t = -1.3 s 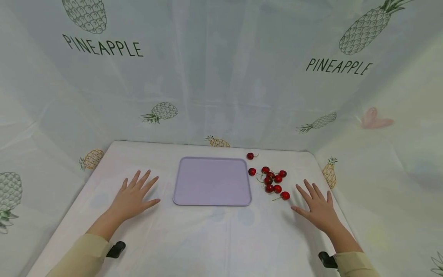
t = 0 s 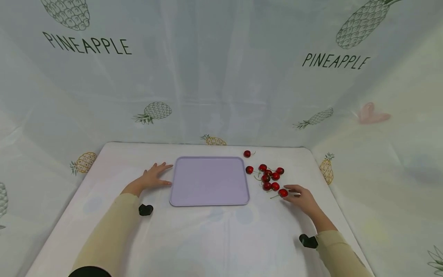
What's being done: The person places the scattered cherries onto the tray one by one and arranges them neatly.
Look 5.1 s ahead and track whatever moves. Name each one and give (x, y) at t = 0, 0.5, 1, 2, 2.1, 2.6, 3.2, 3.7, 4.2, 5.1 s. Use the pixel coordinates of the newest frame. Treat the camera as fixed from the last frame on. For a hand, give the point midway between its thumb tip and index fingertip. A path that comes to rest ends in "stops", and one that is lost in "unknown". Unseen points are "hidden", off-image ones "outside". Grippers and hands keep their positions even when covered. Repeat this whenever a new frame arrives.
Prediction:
red cherry: (283, 192) (283, 193) (285, 193) (249, 184) (245, 183) (223, 177) (201, 172) (189, 169) (184, 166) (181, 168)
right hand: (286, 194) (285, 195) (284, 195) (248, 186) (243, 185) (223, 180) (201, 175) (188, 172) (182, 169) (180, 170)

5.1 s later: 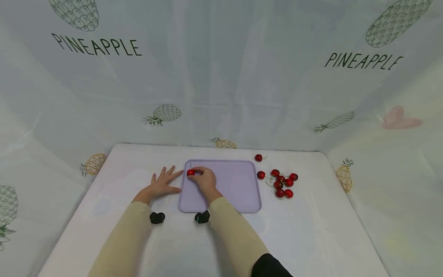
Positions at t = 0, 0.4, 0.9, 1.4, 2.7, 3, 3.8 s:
right hand: (189, 174) (189, 175) (190, 174) (193, 174) (240, 175) (257, 179) (285, 192)

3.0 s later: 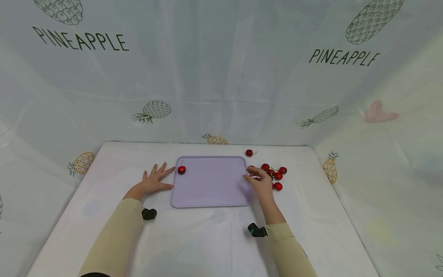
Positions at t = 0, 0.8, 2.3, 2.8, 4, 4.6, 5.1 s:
red cherry: (278, 186) (278, 186) (277, 183) (263, 175) (219, 171) (204, 170) (195, 168)
right hand: (248, 173) (274, 185) (280, 183) (265, 176) (219, 173) (204, 173) (194, 170)

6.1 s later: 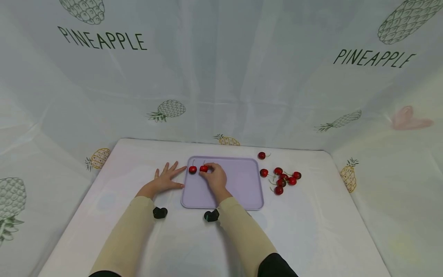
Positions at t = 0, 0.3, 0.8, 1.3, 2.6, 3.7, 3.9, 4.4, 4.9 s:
right hand: (202, 170) (201, 171) (201, 171) (202, 171) (226, 175) (288, 185) (293, 185) (294, 184) (294, 181)

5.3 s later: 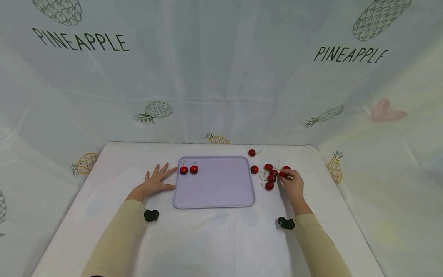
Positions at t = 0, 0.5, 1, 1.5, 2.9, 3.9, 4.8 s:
red cherry: (282, 174) (275, 168) (253, 164) (231, 164) (206, 168) stops
right hand: (284, 176) (276, 169) (254, 166) (231, 166) (206, 170) stops

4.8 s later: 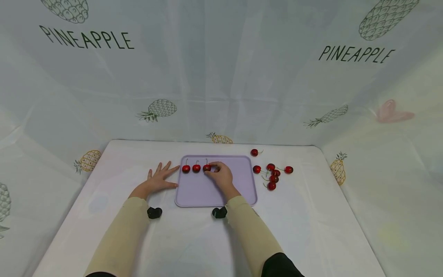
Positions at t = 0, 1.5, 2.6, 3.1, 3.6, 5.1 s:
red cherry: (257, 169) (257, 169) (257, 167) (257, 165) (249, 162) (224, 166)
right hand: (207, 170) (252, 170) (259, 169) (259, 166) (251, 163) (222, 168)

